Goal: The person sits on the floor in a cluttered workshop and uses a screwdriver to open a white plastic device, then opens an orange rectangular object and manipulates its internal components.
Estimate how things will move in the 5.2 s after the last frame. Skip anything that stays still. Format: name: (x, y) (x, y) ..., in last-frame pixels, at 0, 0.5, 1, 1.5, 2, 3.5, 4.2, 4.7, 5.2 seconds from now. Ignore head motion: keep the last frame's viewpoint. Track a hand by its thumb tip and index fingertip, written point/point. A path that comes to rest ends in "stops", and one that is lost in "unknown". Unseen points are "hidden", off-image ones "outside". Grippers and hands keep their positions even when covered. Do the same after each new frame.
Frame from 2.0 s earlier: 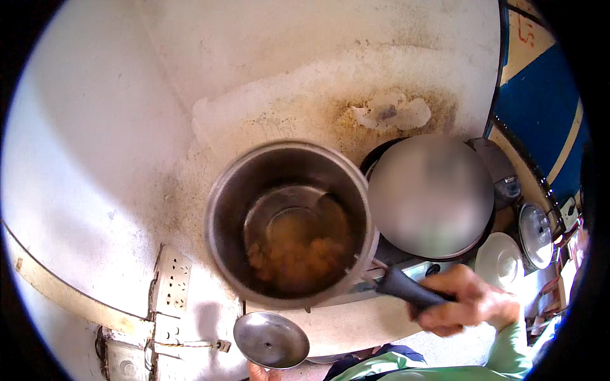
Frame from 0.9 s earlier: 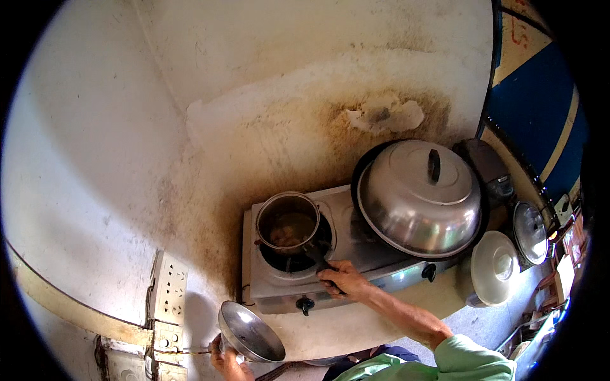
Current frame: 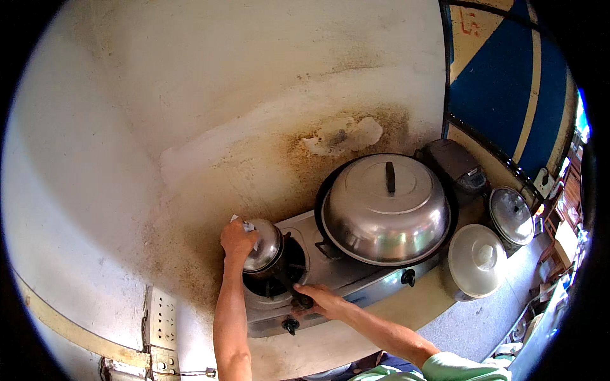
crumpled white tissue: (247, 227) (247, 222) (398, 335) (502, 313) (541, 282) (539, 185) (516, 140) (498, 119) (481, 99)
left hand: (254, 233)/(244, 227) (250, 229)/(244, 220) (385, 334)/(380, 327) (501, 313)/(501, 310) (541, 282)/(541, 278) (540, 187)/(538, 185) (516, 138)/(514, 141) (498, 117)/(495, 118) (481, 99)/(480, 98)
right hand: (295, 286)/(293, 296) (365, 329)/(360, 331) (409, 354)/(412, 354) (491, 356)/(490, 357) (502, 344)/(499, 348) (535, 214)/(533, 218) (507, 182)/(507, 186) (489, 152)/(488, 155) (484, 142)/(484, 145)

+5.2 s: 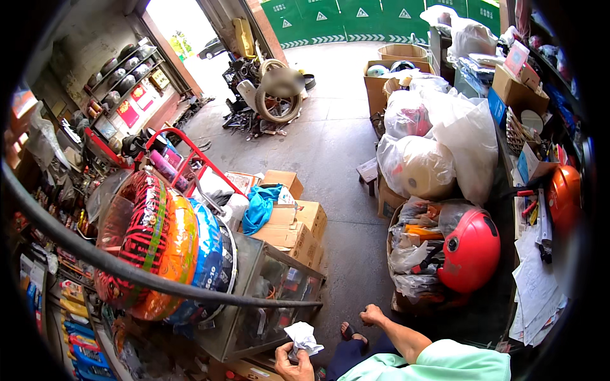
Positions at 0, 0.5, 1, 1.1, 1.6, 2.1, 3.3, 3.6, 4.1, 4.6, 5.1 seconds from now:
crumpled white tissue: (303, 339) (301, 257) (294, 168) (294, 168) (277, 123) (263, 108) (231, 156) (218, 154) (205, 159) (193, 163) (181, 168)
left hand: (300, 347)/(295, 344) (296, 272)/(291, 264) (292, 176)/(287, 170) (292, 175)/(288, 170) (275, 126)/(272, 124) (262, 111)/(262, 108) (226, 158)/(227, 159) (215, 156)/(216, 157) (230, 157)/(232, 159) (201, 174)/(203, 176) (182, 166)/(181, 169)
right hand: (362, 314)/(364, 318) (365, 262)/(366, 266) (374, 180)/(375, 184) (372, 176)/(374, 181) (359, 148)/(363, 150) (361, 145)/(364, 145) (258, 119)/(260, 120) (255, 117)/(257, 117) (218, 130)/(220, 131) (205, 147)/(207, 147) (180, 159)/(184, 161)

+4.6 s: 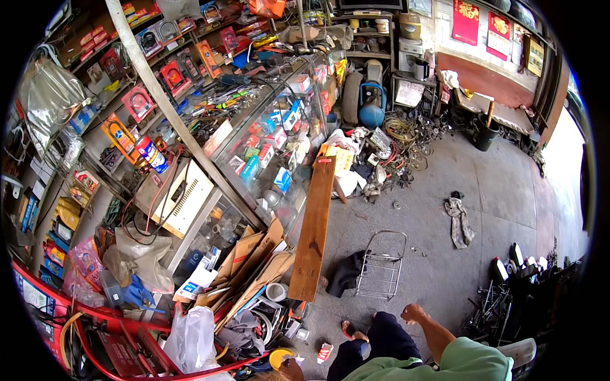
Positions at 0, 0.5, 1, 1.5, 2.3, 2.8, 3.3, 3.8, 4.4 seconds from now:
crumpled white tissue: (309, 349) (304, 318) (361, 276) hidden hidden hidden (359, 266) hidden hidden
left hand: (289, 358)/(289, 357) (304, 323)/(302, 317) (366, 277)/(366, 279) (392, 234)/(396, 236) (368, 166)/(400, 189) (351, 176)/(358, 185) (279, 227)/(293, 233) (249, 259)/(261, 262) (238, 319)/(246, 312)
right hand: (404, 315)/(405, 319) (347, 298)/(348, 299) (367, 280)/(367, 271) (394, 217)/(396, 201) (391, 172)/(390, 189) (379, 177)/(370, 179) (343, 193)/(311, 220) (265, 271)/(257, 269) (242, 191)/(246, 196)

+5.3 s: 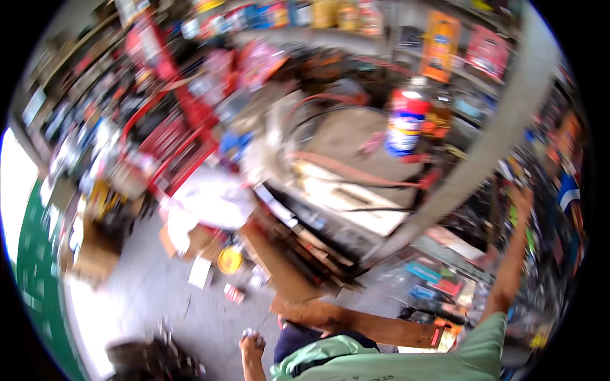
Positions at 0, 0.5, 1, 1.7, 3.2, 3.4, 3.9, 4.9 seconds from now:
crumpled white tissue: (253, 336) (236, 364) outside outside hidden hidden (214, 375) hidden
long red-handled screwdriver: hidden hidden hidden (226, 354) (243, 331) (242, 332) (247, 300) (211, 336)
white square plastic speaker device: (250, 298) (250, 298) (250, 298) (250, 298) (250, 298) (250, 298) (252, 297) (222, 343)
left hand: (253, 341)/(250, 340) outside outside outside (223, 362)/(222, 364) (222, 364)/(220, 367) (228, 367)/(219, 361) (214, 360)/(217, 361)

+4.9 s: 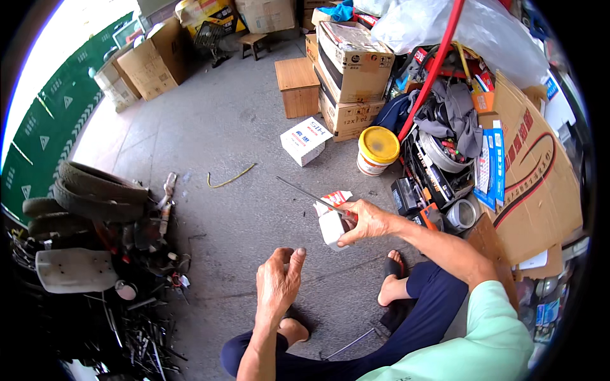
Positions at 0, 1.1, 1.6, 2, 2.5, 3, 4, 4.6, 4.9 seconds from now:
crumpled white tissue: hidden (312, 320) (300, 296) (301, 297) (304, 309) (308, 310) (312, 311) (316, 314) (317, 320)
long red-handled screwdriver: (322, 202) (367, 200) (345, 211) (354, 215) (331, 220) (341, 210) (352, 200) (358, 202) (357, 204)
white square plastic speaker device: (334, 230) (276, 279) (317, 265) (318, 270) (305, 271) (310, 270) (313, 273) (318, 275) (332, 287)
left hand: (302, 253)/(290, 259) (234, 271)/(319, 251) (339, 290)/(296, 245) (338, 296)/(300, 248) (264, 262)/(327, 271) (271, 271)/(310, 261) (299, 287)/(312, 263) (312, 287)/(320, 263) (317, 290)/(336, 266)
right hand: (341, 244)/(330, 220) (342, 235)/(341, 250) (342, 290)/(325, 249) (344, 298)/(351, 266) (325, 271)/(353, 272) (328, 264)/(351, 266) (338, 260)/(360, 261) (342, 257)/(363, 260) (352, 260)/(372, 256)

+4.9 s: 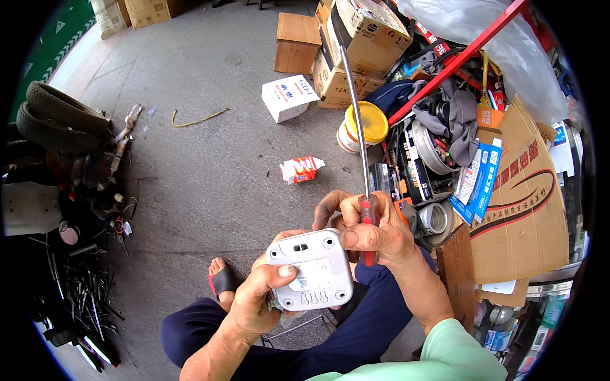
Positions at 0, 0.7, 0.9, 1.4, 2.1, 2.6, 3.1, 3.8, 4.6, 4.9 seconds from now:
crumpled white tissue: (279, 310) (289, 322) (313, 331) (328, 331) (322, 325) (318, 321) (304, 325) (293, 286) hidden hidden
long red-handled screwdriver: (364, 167) (370, 178) (367, 181) (358, 193) (353, 194) (344, 194) (338, 188) (353, 176) (335, 192) (340, 188)
white square plastic speaker device: (309, 271) (324, 288) (338, 288) (360, 295) (353, 291) (326, 277) (307, 285) (328, 259) stops
left hand: (289, 270)/(311, 240) (302, 290)/(331, 257) (307, 270)/(345, 265) (317, 276)/(368, 298) (320, 268)/(359, 285) (297, 250)/(347, 272) (256, 248)/(312, 257) (331, 295)/(307, 229) (334, 289)/(293, 228) (329, 291)/(301, 231)
right hand: (344, 238)/(365, 238) (366, 275)/(372, 253) (362, 267)/(372, 245) (360, 269)/(377, 249) (353, 267)/(373, 247) (330, 238)/(358, 247) (329, 257)/(358, 253) (339, 246)/(331, 229) (348, 225)/(321, 237) (358, 238)/(327, 234)

